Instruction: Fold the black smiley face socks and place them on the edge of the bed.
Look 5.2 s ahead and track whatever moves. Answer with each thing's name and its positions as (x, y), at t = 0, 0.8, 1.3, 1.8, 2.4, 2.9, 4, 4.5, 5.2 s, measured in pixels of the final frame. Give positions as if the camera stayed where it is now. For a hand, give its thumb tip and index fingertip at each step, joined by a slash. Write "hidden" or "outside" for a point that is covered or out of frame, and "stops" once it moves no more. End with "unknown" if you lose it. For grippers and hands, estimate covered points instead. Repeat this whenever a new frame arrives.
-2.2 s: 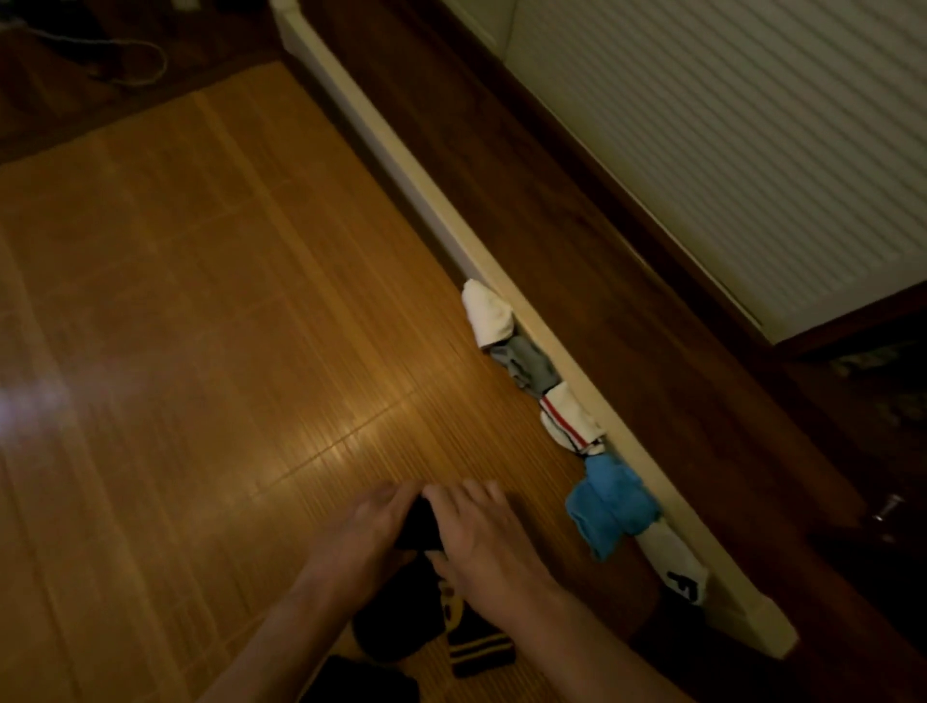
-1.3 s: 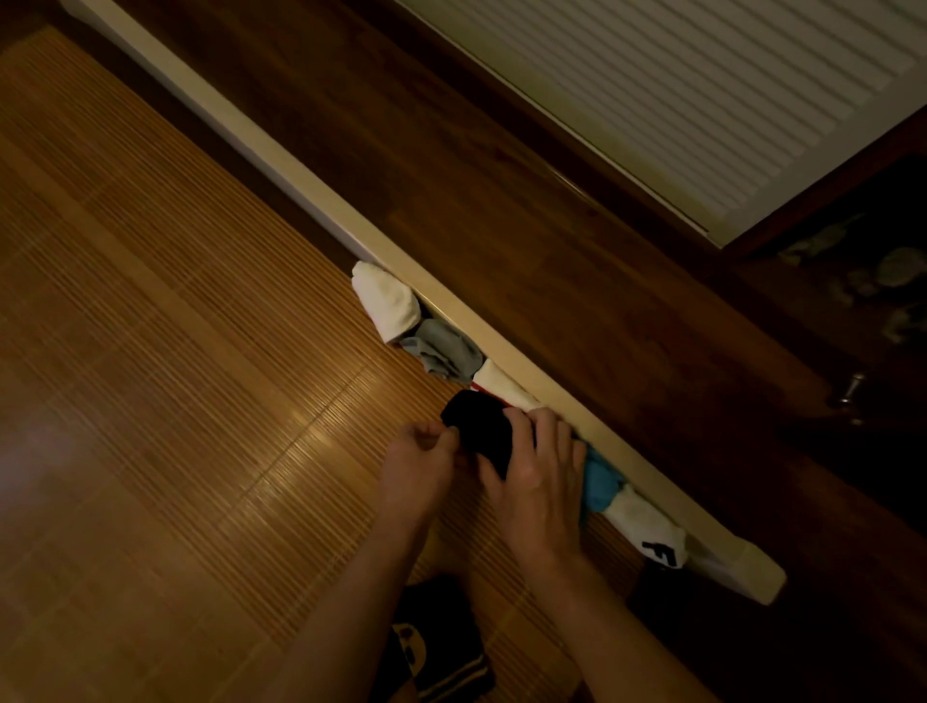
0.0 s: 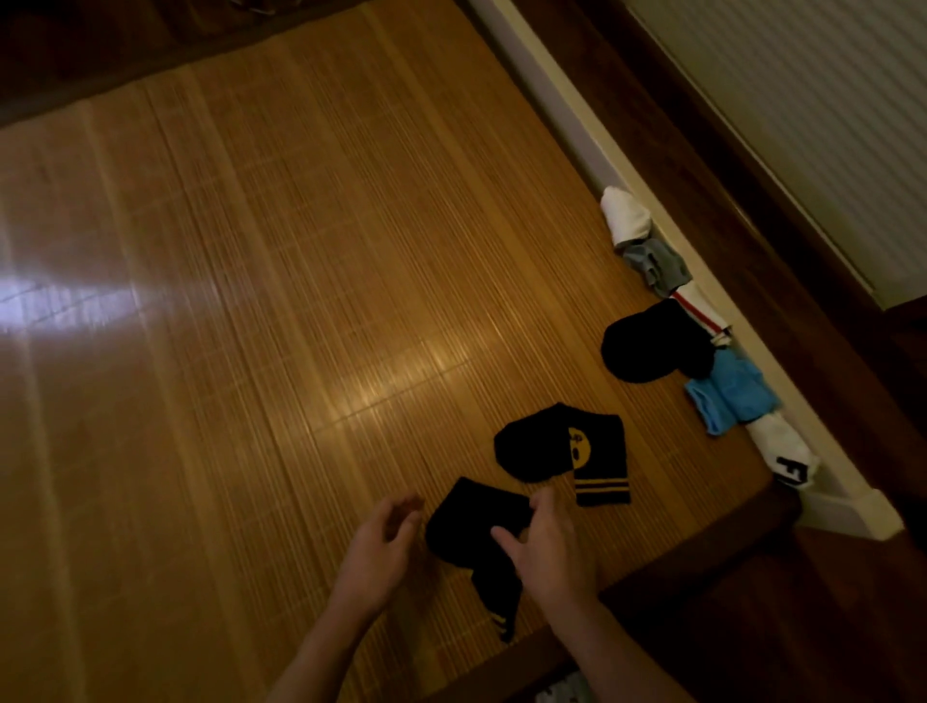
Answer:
black smiley face sock: (568, 448) (568, 448) (568, 448) (569, 450) (523, 437) (491, 470) (452, 455) (447, 466) (442, 485)
black smiley face sock: (484, 539) (432, 532) (455, 504) (483, 547) (483, 547) (483, 547) (483, 547) (483, 547) (443, 490)
left hand: (416, 510)/(424, 493) (396, 504)/(408, 505) (321, 478)/(355, 468) (389, 543)/(410, 547) (461, 461)/(520, 504) (433, 437)/(456, 418) (441, 439)/(450, 420) (388, 433)/(392, 424) (371, 456)/(367, 454)
right hand: (494, 520)/(526, 506) (443, 531)/(451, 491) (501, 504)/(500, 492) (593, 516)/(588, 481) (553, 441)/(528, 422) (535, 491)/(516, 481) (482, 480)/(474, 481) (524, 524)/(531, 536) (527, 550)/(527, 559)

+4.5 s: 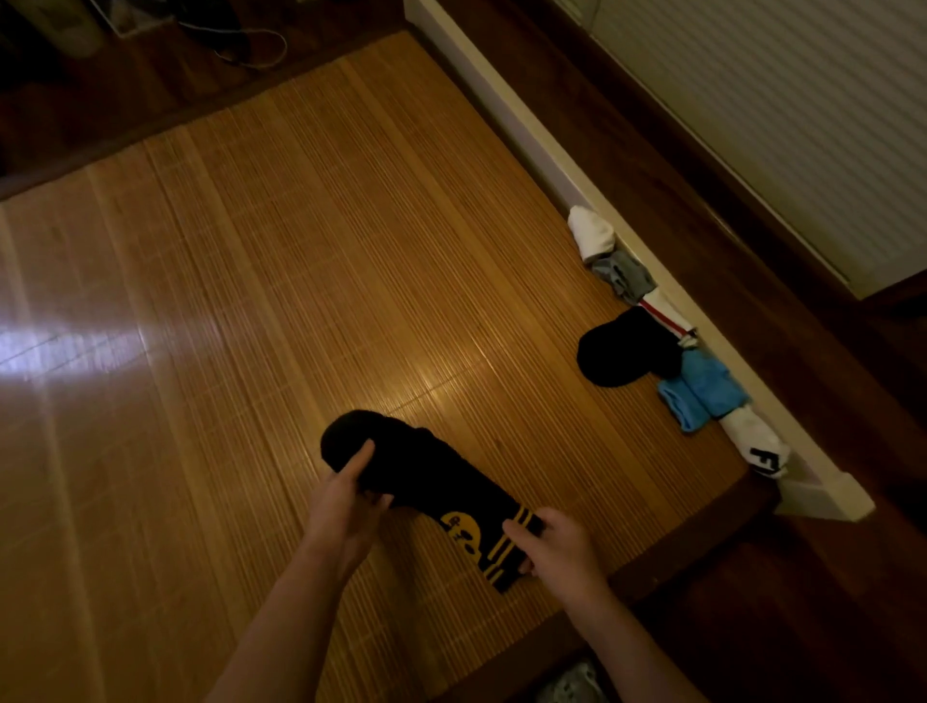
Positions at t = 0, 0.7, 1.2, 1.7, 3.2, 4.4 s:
black smiley face sock: (436, 477) (433, 493) (434, 498) (444, 471) (413, 302) (403, 402)
black smiley face sock: (461, 539) (433, 500) (435, 503) (445, 475) (402, 284) (402, 401)
left hand: (378, 449)/(382, 441) (365, 472)/(362, 471) (368, 476)/(356, 458) (361, 477)/(372, 474) (418, 277)/(432, 270) (406, 420)/(440, 401)
right hand: (509, 526)/(516, 537) (516, 553)/(516, 561) (508, 550)/(521, 552) (543, 478)/(551, 464) (399, 220)/(374, 263) (418, 381)/(395, 353)

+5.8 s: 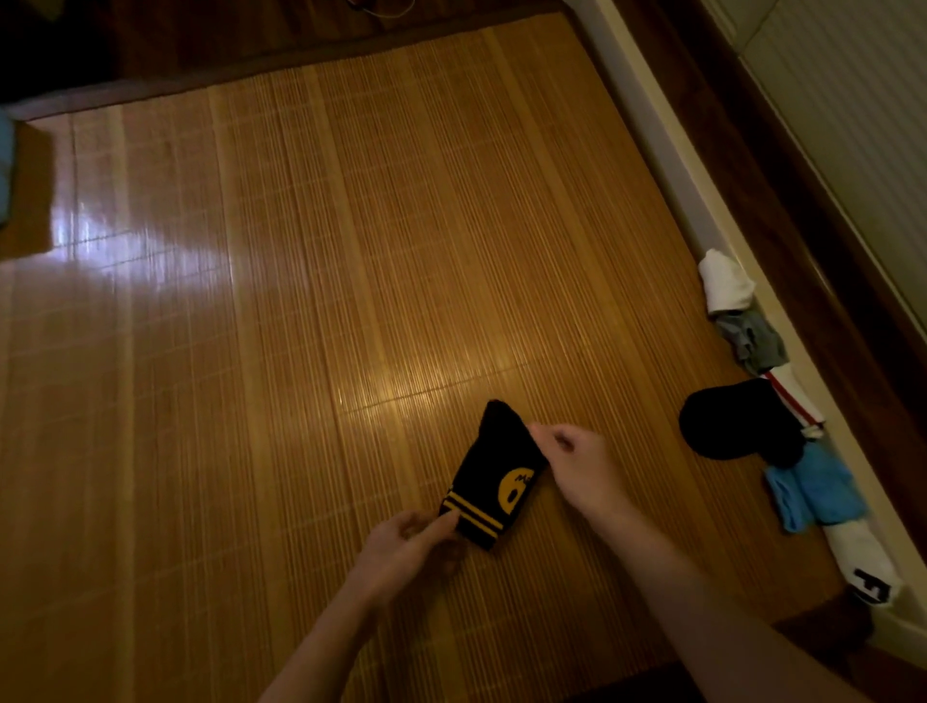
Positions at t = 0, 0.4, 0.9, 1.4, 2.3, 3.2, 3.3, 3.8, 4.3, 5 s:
black smiley face sock: (495, 474) (503, 465) (503, 476) (500, 473) (505, 512) (514, 532) (514, 533) (509, 537) (518, 539) (519, 546)
black smiley face sock: (495, 474) (503, 465) (503, 476) (500, 473) (505, 512) (514, 532) (514, 533) (509, 537) (518, 539) (519, 546)
left hand: (456, 522)/(453, 526) (507, 507)/(496, 456) (489, 534)/(475, 478) (493, 530)/(475, 477) (488, 468)/(488, 443) (502, 499)/(499, 499) (503, 500)/(501, 495) (509, 501)/(506, 479) (508, 509)/(511, 490) (515, 518)/(518, 495)
right hand: (534, 427)/(529, 437) (511, 459)/(503, 416) (545, 430)/(567, 395) (518, 444)/(531, 422) (516, 467)/(517, 453) (531, 482)/(536, 478) (531, 487)/(532, 469) (524, 499)/(531, 483) (534, 496)/(532, 478) (533, 521)/(537, 501)

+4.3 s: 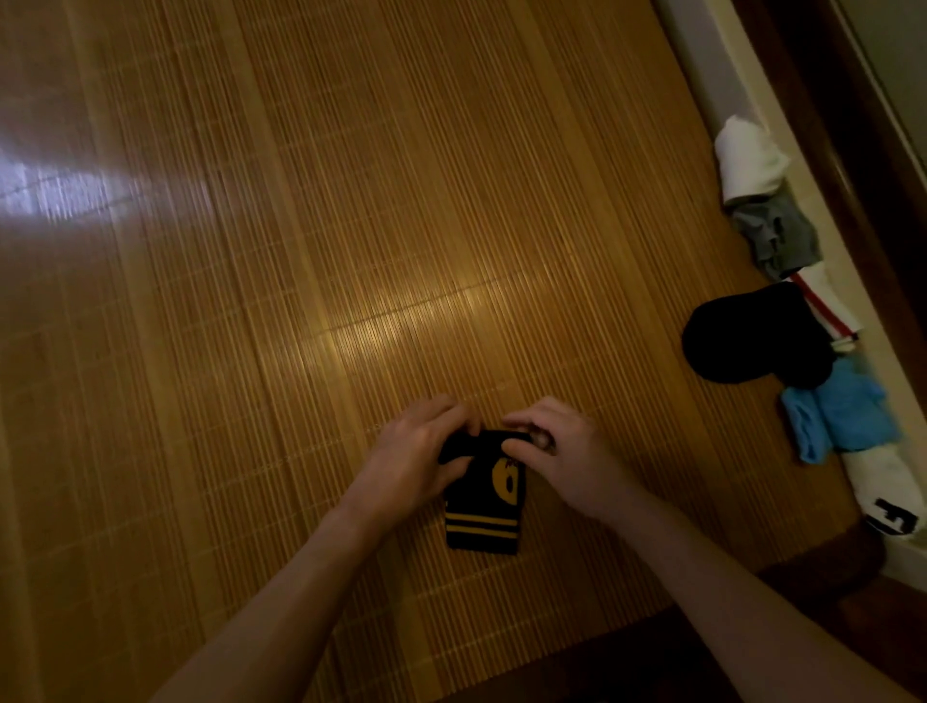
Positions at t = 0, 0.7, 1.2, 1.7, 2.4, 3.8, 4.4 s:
black smiley face sock: (485, 490) (487, 498) (490, 502) (494, 508) (493, 471) (497, 502) (534, 456)
black smiley face sock: (485, 490) (487, 498) (490, 502) (494, 508) (493, 471) (497, 502) (534, 456)
left hand: (472, 455)/(476, 433) (482, 464)/(485, 438) (478, 472)/(476, 453) (489, 495)/(497, 465) (488, 477)/(488, 451) (485, 514)/(501, 482) (506, 457)/(490, 437)
right hand: (505, 439)/(503, 417) (503, 467)/(509, 443) (506, 479)/(510, 459) (506, 483)/(510, 464) (508, 468)/(520, 447) (485, 521)/(496, 483) (520, 474)/(541, 450)

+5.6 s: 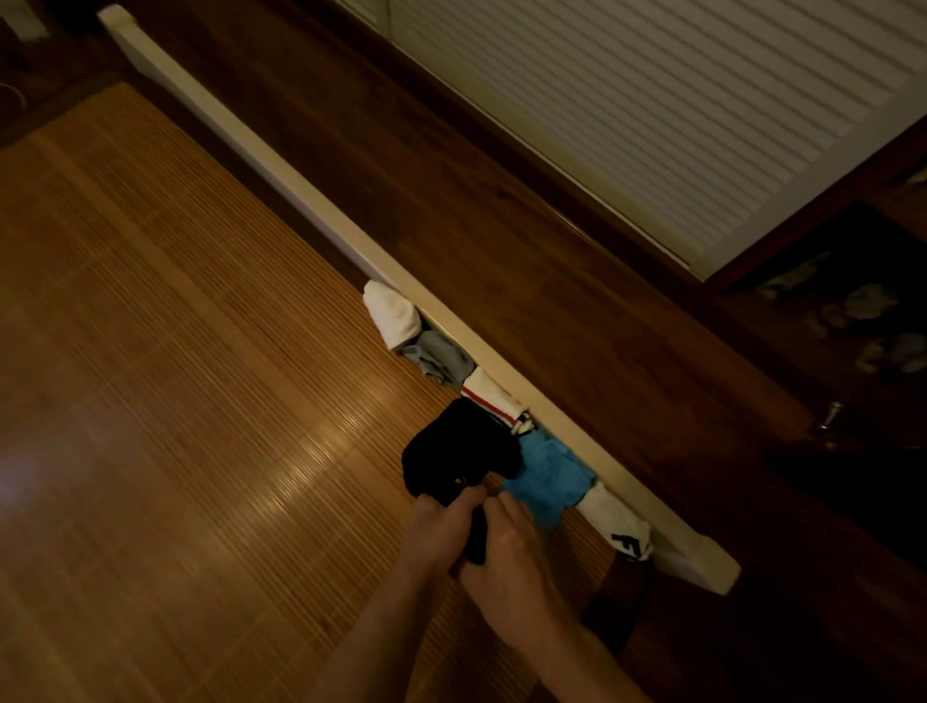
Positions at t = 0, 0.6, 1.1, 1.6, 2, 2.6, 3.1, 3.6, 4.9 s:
plain black long socks: (461, 444) (439, 449) (394, 464) (432, 466) (434, 454) (414, 456) (422, 472) (405, 459) (387, 478)
black smiley face sock: (472, 525) (375, 582) (302, 546) (306, 592) (390, 504) (376, 499) (370, 482) (354, 497) (337, 527)
black smiley face sock: (472, 525) (375, 582) (302, 546) (306, 592) (390, 504) (376, 499) (370, 482) (354, 497) (337, 527)
left hand: (480, 491)/(482, 492) (387, 548)/(378, 551) (329, 499)/(323, 509) (331, 550)/(324, 556) (411, 480)/(398, 481) (405, 478)/(393, 469) (390, 455)/(384, 455) (378, 487)/(359, 470) (351, 492)/(358, 491)
right hand: (451, 557)/(463, 507) (453, 441)/(476, 419) (392, 467)/(388, 473) (447, 465)/(470, 444) (436, 463)/(478, 424) (421, 479)/(432, 445) (418, 488)/(429, 448) (391, 481)/(420, 447) (387, 510)/(385, 455)

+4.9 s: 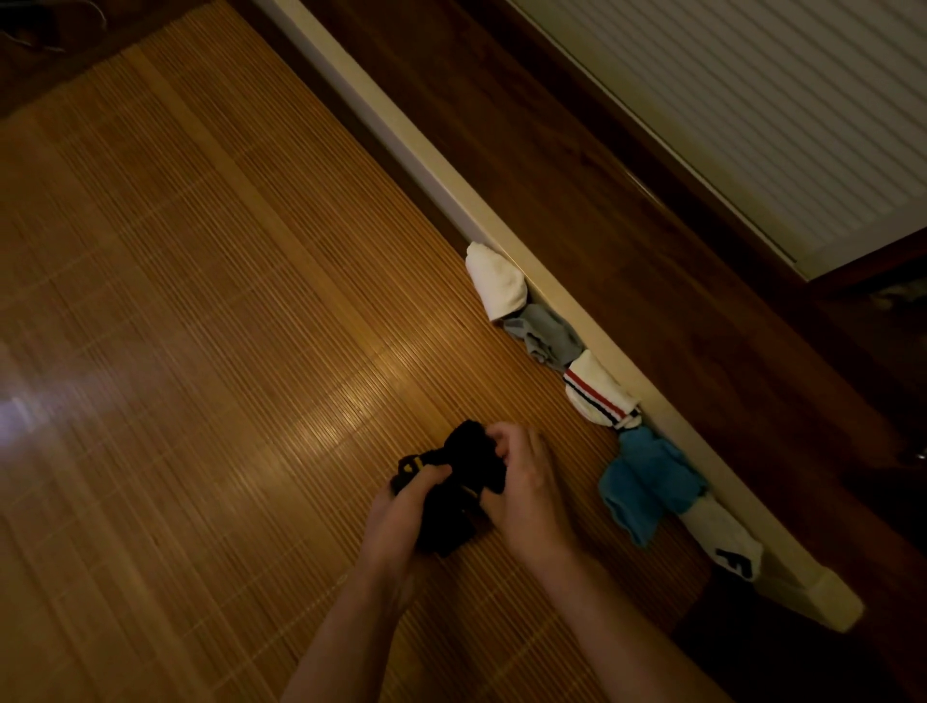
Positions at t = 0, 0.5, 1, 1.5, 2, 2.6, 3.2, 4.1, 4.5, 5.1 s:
plain black long socks: (478, 457) (448, 472) (453, 475) (501, 500) (463, 576) (451, 634) (533, 626) (562, 616) (540, 630) (542, 630)
black smiley face sock: (432, 503) (416, 512) (417, 520) (381, 547) (381, 591) hidden hidden hidden hidden hidden
black smiley face sock: (432, 503) (416, 512) (417, 520) (381, 547) (381, 591) hidden hidden hidden hidden hidden
white socks with black letter F: (721, 536) (721, 536) (721, 536) (721, 536) (721, 536) (721, 536) (720, 533) (699, 540) (616, 521) (614, 535)
left hand: (451, 468)/(452, 467) (440, 483)/(435, 480) (428, 486)/(426, 481) (387, 521)/(388, 510) (407, 537)/(394, 538) (505, 619)/(464, 545) (557, 610)/(513, 559) (586, 595)/(555, 568) (571, 614)/(522, 568) (566, 604)/(528, 573)
right hand: (479, 490)/(483, 434) (446, 494)/(452, 437) (454, 512)/(455, 446) (486, 491)/(491, 470) (410, 543)/(427, 519) (513, 571)/(429, 529) (713, 561)/(750, 533) (691, 560)/(718, 524) (599, 547)/(636, 512) (600, 571)/(628, 519)

